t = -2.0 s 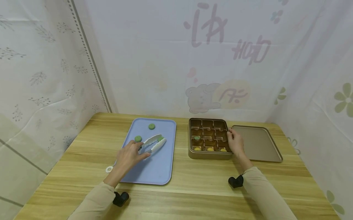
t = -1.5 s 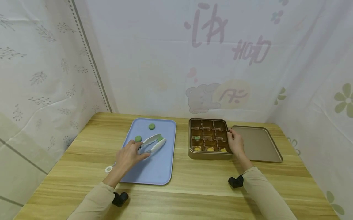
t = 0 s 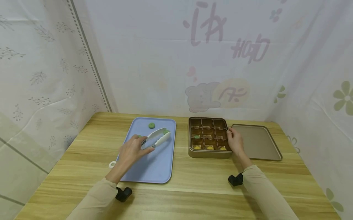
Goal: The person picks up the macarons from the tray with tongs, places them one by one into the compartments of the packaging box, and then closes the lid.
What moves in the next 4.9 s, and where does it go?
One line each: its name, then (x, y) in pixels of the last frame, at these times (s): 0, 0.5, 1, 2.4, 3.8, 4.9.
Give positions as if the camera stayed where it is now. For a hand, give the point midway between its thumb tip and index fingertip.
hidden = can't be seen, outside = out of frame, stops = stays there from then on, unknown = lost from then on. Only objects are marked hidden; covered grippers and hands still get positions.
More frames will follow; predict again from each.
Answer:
white and steel tongs: (147, 143) (161, 138) (175, 136) (194, 138) (179, 143) (123, 156)
green macaron: (165, 131) (179, 128) (193, 127) (210, 133) (209, 138) (209, 138)
left hand: (145, 145) (159, 140) (172, 138) (191, 140) (177, 143) (123, 156)

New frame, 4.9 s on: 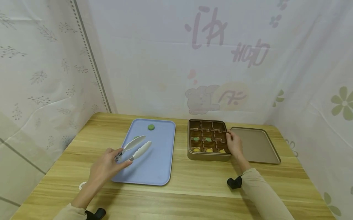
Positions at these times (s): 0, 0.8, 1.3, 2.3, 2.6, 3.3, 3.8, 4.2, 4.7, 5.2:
white and steel tongs: (122, 157) (115, 156) (116, 154) (118, 152) (119, 151) (127, 144) (141, 137) (152, 133) (166, 131) (174, 129)
green macaron: (137, 139) (137, 139) (137, 139) (137, 138) (139, 138) (148, 130) (161, 124) (171, 122) (183, 120) (190, 120)
left hand: (122, 157) (113, 157) (114, 154) (115, 152) (117, 153) (125, 145) (140, 138) (150, 135) (164, 133) (171, 131)

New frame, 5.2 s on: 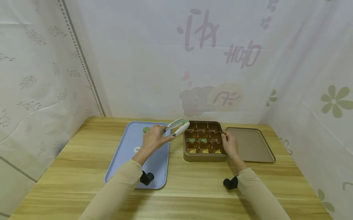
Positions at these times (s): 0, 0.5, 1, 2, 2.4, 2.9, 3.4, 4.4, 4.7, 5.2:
white and steel tongs: (169, 131) (174, 130) (176, 131) (177, 131) (169, 132) (151, 136) (135, 139) (131, 139) stops
green macaron: (185, 122) (190, 122) (191, 123) (190, 128) stops
left hand: (166, 133) (171, 132) (173, 134) (173, 135) (166, 135) (148, 139) (131, 140) (127, 140) stops

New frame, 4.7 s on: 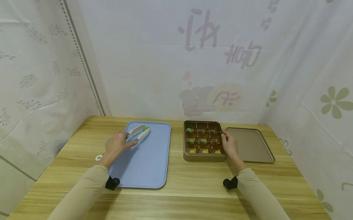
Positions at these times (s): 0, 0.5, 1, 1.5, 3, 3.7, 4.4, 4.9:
white and steel tongs: (131, 139) (131, 138) (134, 136) (150, 132) (187, 130) (189, 132) (189, 132) (179, 131)
green macaron: (146, 129) (146, 129) (150, 125) (166, 121) (202, 123) (204, 126) hidden hidden
left hand: (127, 140) (127, 140) (132, 137) (147, 133) (184, 132) (186, 135) (186, 135) (179, 131)

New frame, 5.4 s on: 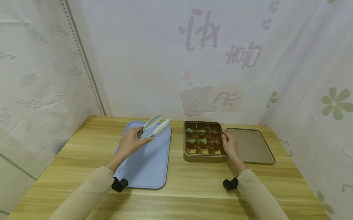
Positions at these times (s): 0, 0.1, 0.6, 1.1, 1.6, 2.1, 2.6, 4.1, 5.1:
white and steel tongs: (145, 134) (136, 135) (97, 146) (84, 155) (82, 156) stops
left hand: (143, 133) (133, 134) (95, 145) (80, 154) (77, 156) (78, 158) (89, 143) (234, 157) (235, 153)
right hand: (219, 133) (219, 134) (220, 134) (219, 134) (220, 134) (221, 133) (227, 132) (271, 153) (271, 157)

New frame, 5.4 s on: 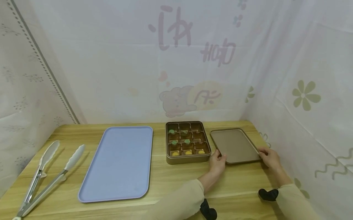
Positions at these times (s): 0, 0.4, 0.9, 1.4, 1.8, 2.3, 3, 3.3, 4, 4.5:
gold square box lid: (235, 145) (240, 151) (243, 149) (230, 143) (217, 141) (208, 143) (205, 149) (198, 151) (190, 142) (188, 137)
left hand: (220, 154) (221, 157) (221, 157) (205, 152) (188, 148) (176, 150) (168, 147) (165, 146) (163, 142) (163, 137)
right hand: (257, 152) (264, 158) (267, 161) (253, 152) (239, 150) (228, 151) (221, 147) (219, 146) (207, 137) (203, 133)

